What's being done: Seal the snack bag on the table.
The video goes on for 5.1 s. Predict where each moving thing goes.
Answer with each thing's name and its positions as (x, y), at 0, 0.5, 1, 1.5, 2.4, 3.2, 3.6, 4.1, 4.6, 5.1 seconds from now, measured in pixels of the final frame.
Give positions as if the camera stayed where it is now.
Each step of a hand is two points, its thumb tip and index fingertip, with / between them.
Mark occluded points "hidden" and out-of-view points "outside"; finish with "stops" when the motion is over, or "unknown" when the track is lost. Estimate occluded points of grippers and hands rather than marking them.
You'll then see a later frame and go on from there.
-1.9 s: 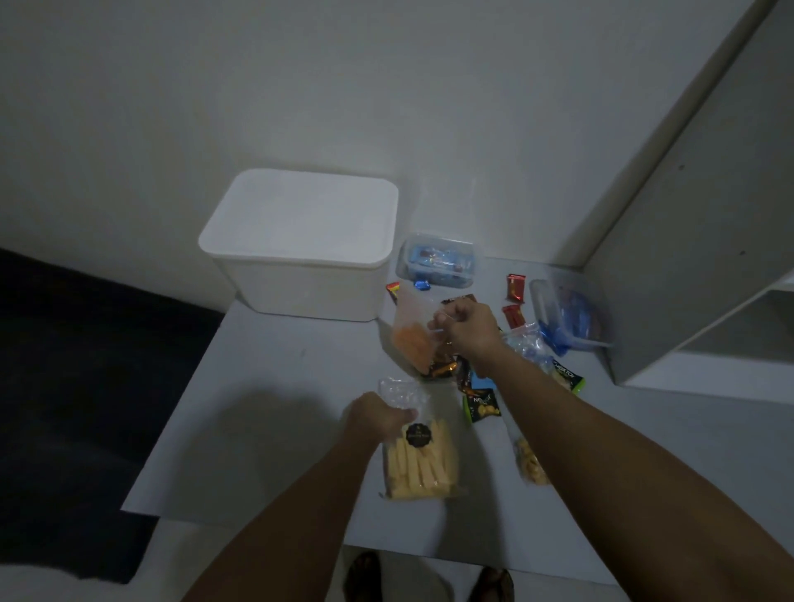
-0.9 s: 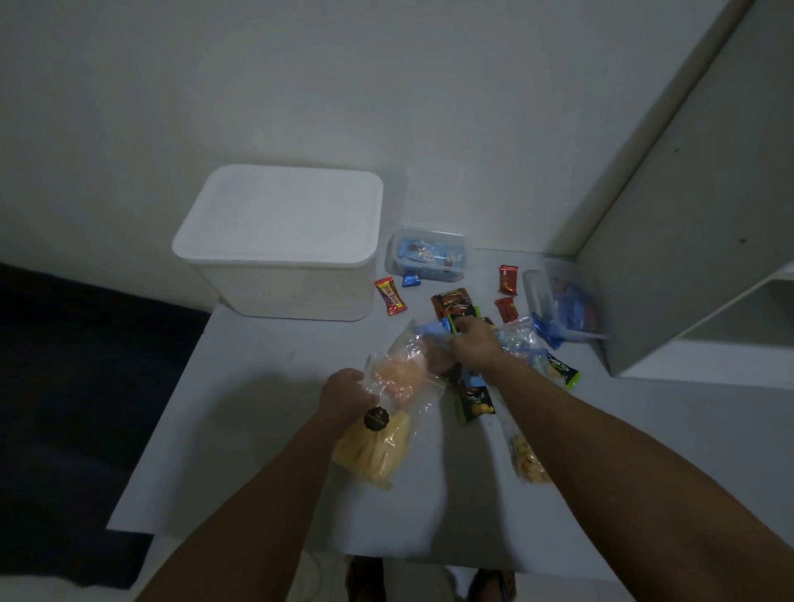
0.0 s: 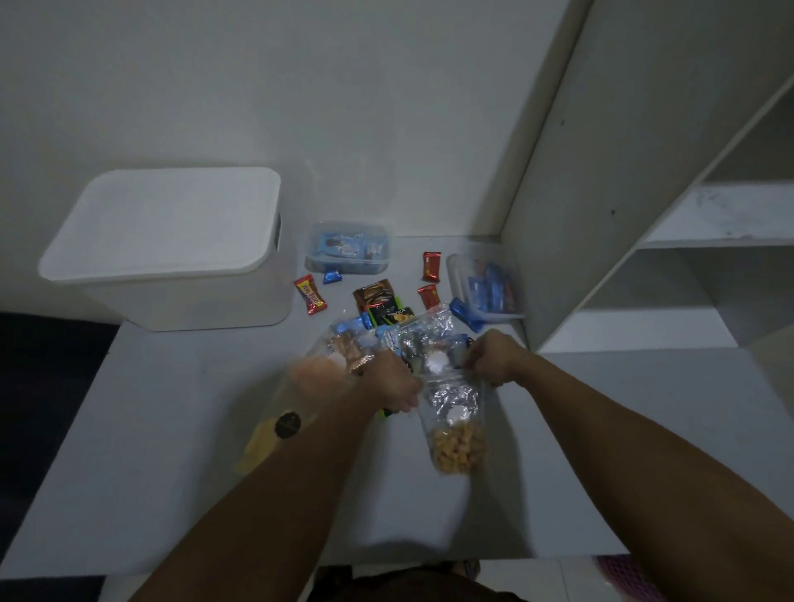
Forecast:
clear zip bag of small golden snacks: (455, 431) (436, 422) (428, 406) (397, 383) (396, 351) (392, 346) (391, 340) (400, 365) (387, 428) (394, 427)
clear zip bag of dark cookies: (434, 354) (434, 354) (434, 354) (434, 354) (434, 354) (434, 354) (434, 354) (434, 354) (434, 354) (440, 372)
left hand: (418, 384)/(414, 389) (424, 373)/(427, 378) (415, 399)/(414, 398) (377, 360)/(380, 348) (390, 302)/(387, 298) (393, 294)/(386, 287) (380, 294)/(374, 291) (387, 350)/(388, 340) (377, 412)/(373, 401) (407, 398)/(398, 386)
right hand: (470, 375)/(465, 370) (460, 383)/(453, 378) (449, 380)/(448, 380) (416, 356)/(404, 353) (398, 300)/(403, 304) (423, 298)/(423, 292) (427, 301)/(427, 294) (442, 322)/(439, 323) (438, 378)/(432, 368) (445, 369)/(466, 357)

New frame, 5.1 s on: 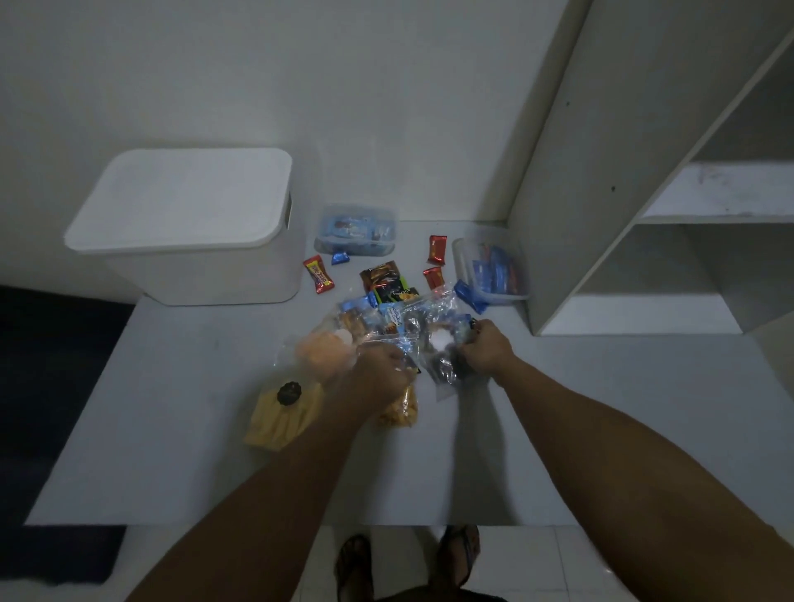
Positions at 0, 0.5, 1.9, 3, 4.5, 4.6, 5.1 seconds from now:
clear zip bag of dark cookies: (444, 348) (456, 344) (429, 312) (423, 269) (412, 275) (415, 280) (426, 264)
left hand: (412, 369)/(403, 359) (426, 361)/(415, 369) (433, 262)/(432, 275) (423, 202)/(420, 195) (428, 201)/(418, 197) (428, 201)/(418, 197) (414, 176)/(397, 169)
right hand: (449, 345)/(470, 334) (477, 352)/(476, 348) (467, 245)/(460, 250) (465, 213)/(491, 187) (458, 216)/(485, 174) (464, 215)/(486, 182) (468, 202)/(475, 193)

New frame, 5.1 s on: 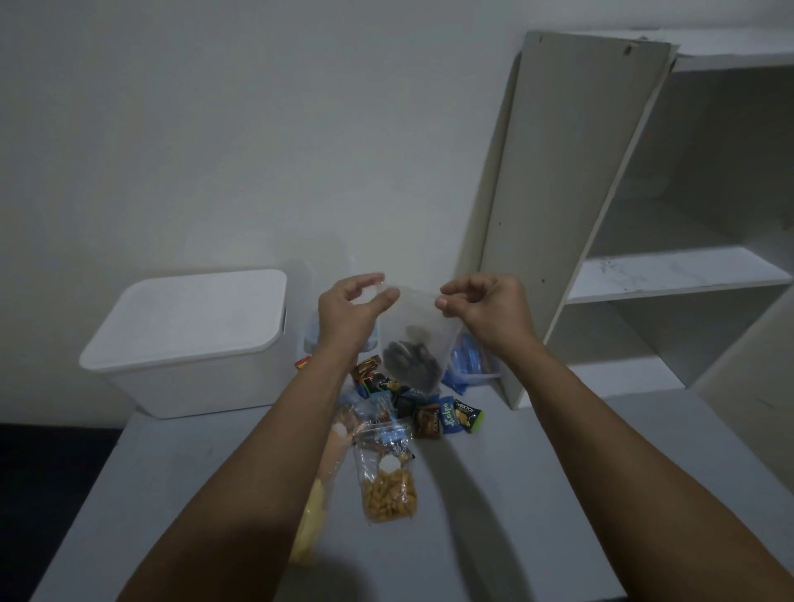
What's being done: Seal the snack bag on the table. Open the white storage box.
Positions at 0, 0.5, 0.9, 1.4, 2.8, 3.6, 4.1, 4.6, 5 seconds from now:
clear zip bag of dark cookies: (414, 348) (409, 348) (415, 335) (410, 359) (448, 468) (438, 460) stops
left hand: (396, 285)/(383, 281) (401, 303)/(404, 306) (403, 313)/(409, 313) (412, 324)/(408, 330) (407, 462)/(402, 471) (383, 432)/(384, 442) (257, 350)/(251, 352) (110, 349)/(98, 351) (93, 356)/(86, 362)
right hand: (438, 300)/(442, 294) (421, 317)/(429, 303) (428, 305)/(425, 316) (424, 331)/(436, 304) (468, 436)/(464, 429) (432, 393)/(434, 381) (330, 337)/(332, 326) (258, 332)/(275, 332) (264, 333)/(279, 330)

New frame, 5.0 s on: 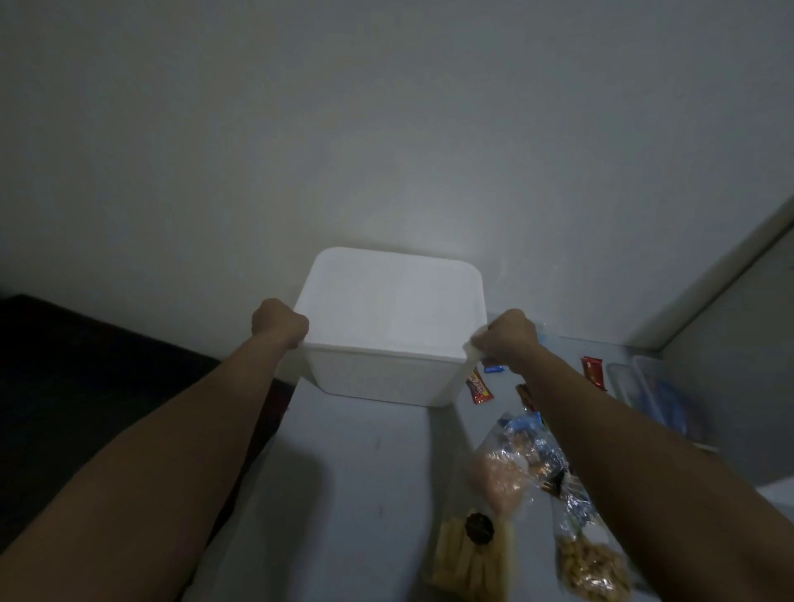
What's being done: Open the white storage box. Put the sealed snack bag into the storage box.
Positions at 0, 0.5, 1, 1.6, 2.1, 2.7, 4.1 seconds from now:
clear zip bag of yellow sticks with black label: (475, 541) (475, 541) (475, 541) (475, 541) (475, 541) (475, 541) (511, 527)
white storage box lid: (391, 303) (392, 294) (416, 275) (360, 339) (301, 469) (329, 537) (394, 517)
left hand: (302, 328)/(292, 331) (302, 316)/(292, 311) (319, 294)/(313, 288) (252, 303)/(244, 327) (173, 438)/(180, 456) (249, 521)/(220, 516) (499, 477)/(484, 467)
right hand: (475, 343)/(487, 342) (475, 326)/(490, 325) (508, 324)/(520, 325) (456, 401)/(460, 383) (407, 490)/(413, 478) (428, 530)/(433, 525) (566, 453)/(579, 462)

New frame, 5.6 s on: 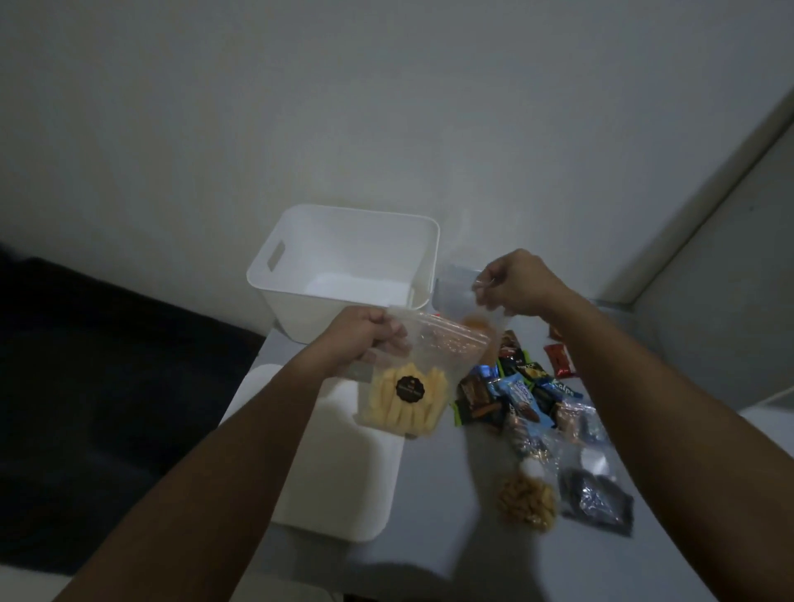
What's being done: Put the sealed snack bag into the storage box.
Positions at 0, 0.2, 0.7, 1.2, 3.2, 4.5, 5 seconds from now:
clear zip bag of yellow sticks with black label: (411, 381) (391, 341) (335, 238) (369, 242) (406, 289) hidden (411, 294)
clear zip bag of orange slices: (474, 325) (472, 295) (441, 228) (419, 212) (398, 283) hidden (393, 292)
left hand: (396, 326)/(404, 335) (376, 285)/(384, 295) (313, 198)/(322, 200) (368, 220)/(367, 215) (387, 269)/(392, 290) (493, 254)/(482, 264) (528, 411)/(511, 405)
right hand: (481, 296)/(478, 293) (473, 249)/(474, 248) (457, 164)/(452, 173) (446, 158)/(438, 165) (423, 243)/(424, 232) (524, 291)/(532, 289) (604, 421)/(611, 423)

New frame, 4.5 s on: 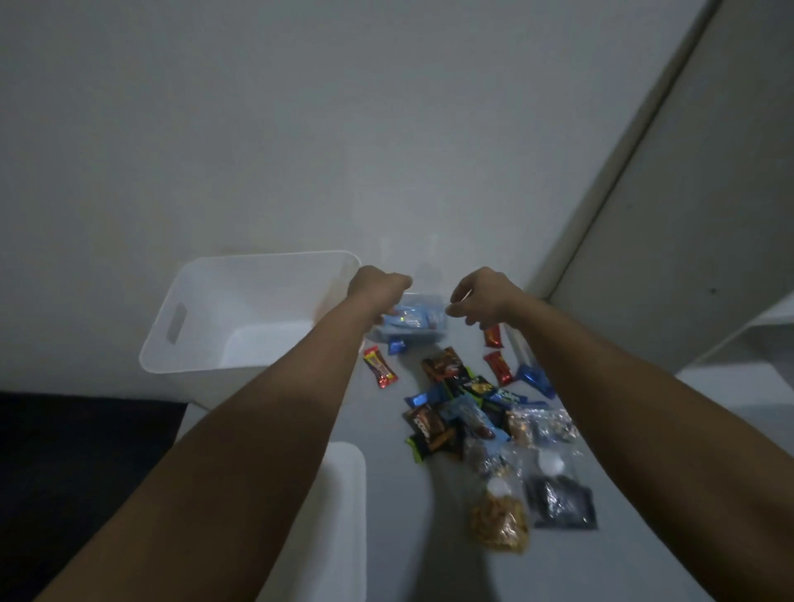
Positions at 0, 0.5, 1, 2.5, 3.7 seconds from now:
clear zip bag of small golden snacks: (499, 509) (499, 509) (503, 504) (261, 304) (282, 343)
clear zip bag of dark cookies: (558, 488) (558, 488) (552, 479) (316, 282) (316, 336)
left hand: (411, 279)/(402, 291) (476, 427)/(459, 424) (474, 463)/(459, 458) (260, 248)/(260, 264) (305, 327)/(307, 336)
right hand: (449, 309)/(455, 304) (545, 417)/(550, 416) (551, 432)/(581, 415) (354, 209)/(346, 229) (327, 324)/(334, 325)

